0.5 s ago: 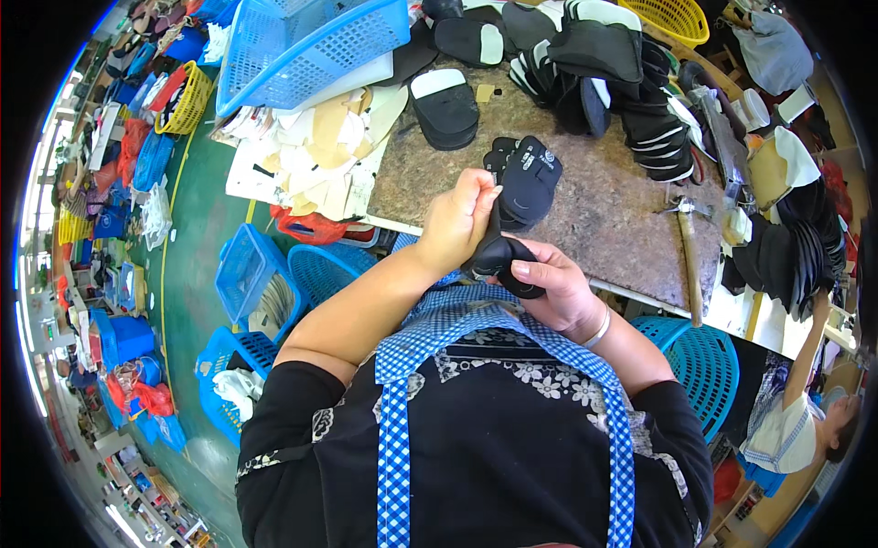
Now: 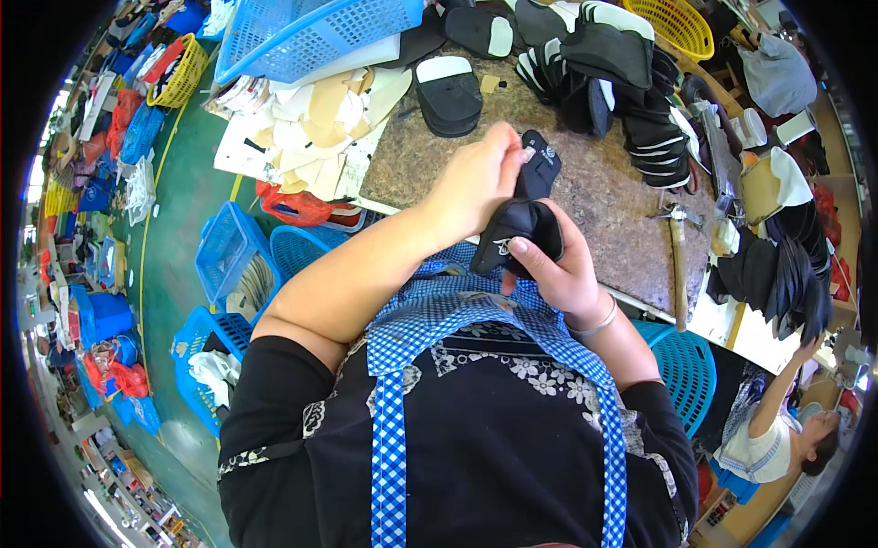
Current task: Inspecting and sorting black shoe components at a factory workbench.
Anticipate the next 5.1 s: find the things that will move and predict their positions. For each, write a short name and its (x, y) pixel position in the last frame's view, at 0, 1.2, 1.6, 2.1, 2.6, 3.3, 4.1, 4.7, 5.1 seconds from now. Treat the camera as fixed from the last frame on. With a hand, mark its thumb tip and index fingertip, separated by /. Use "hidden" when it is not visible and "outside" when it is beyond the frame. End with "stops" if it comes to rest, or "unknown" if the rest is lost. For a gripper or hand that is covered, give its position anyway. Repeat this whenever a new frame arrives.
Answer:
black shoe tongue with white logo: (519, 236) (534, 214) (533, 249) (519, 242) (522, 241) (525, 193) (553, 174) stops
black shoe tongue with white padding: (449, 92) (449, 92) (449, 92) (449, 92) (449, 92) (449, 92) (460, 128) (487, 222) (490, 237)
left hand: (523, 151)/(512, 152) (514, 198)/(521, 174) (503, 223)/(511, 205) (506, 231)/(501, 210) (502, 230)/(502, 206) (491, 188)/(474, 181) (468, 132)/(450, 110) (469, 191)/(474, 193) (469, 175)/(470, 176)
right hand: (516, 236)/(512, 216) (560, 233)/(532, 185) (550, 250)/(563, 198) (542, 230)/(534, 209) (544, 214)/(544, 202) (540, 194)/(549, 182) (521, 217)/(570, 163) (503, 223)/(487, 205) (519, 234)/(487, 236)

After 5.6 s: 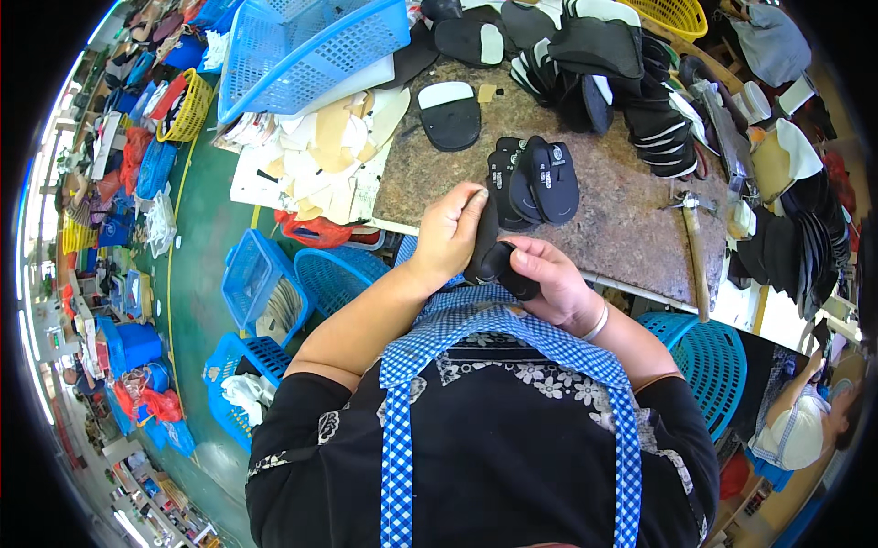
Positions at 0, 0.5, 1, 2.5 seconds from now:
black shoe tongue with white padding: (497, 256) (503, 236) (509, 226) (515, 215)
left hand: (481, 196)/(486, 195) (493, 196)/(498, 205) (506, 145)/(504, 151) (503, 138)/(495, 150)
right hand: (505, 259)/(482, 248) (514, 260)/(496, 235) (524, 219)/(495, 205) (530, 223)/(504, 200)

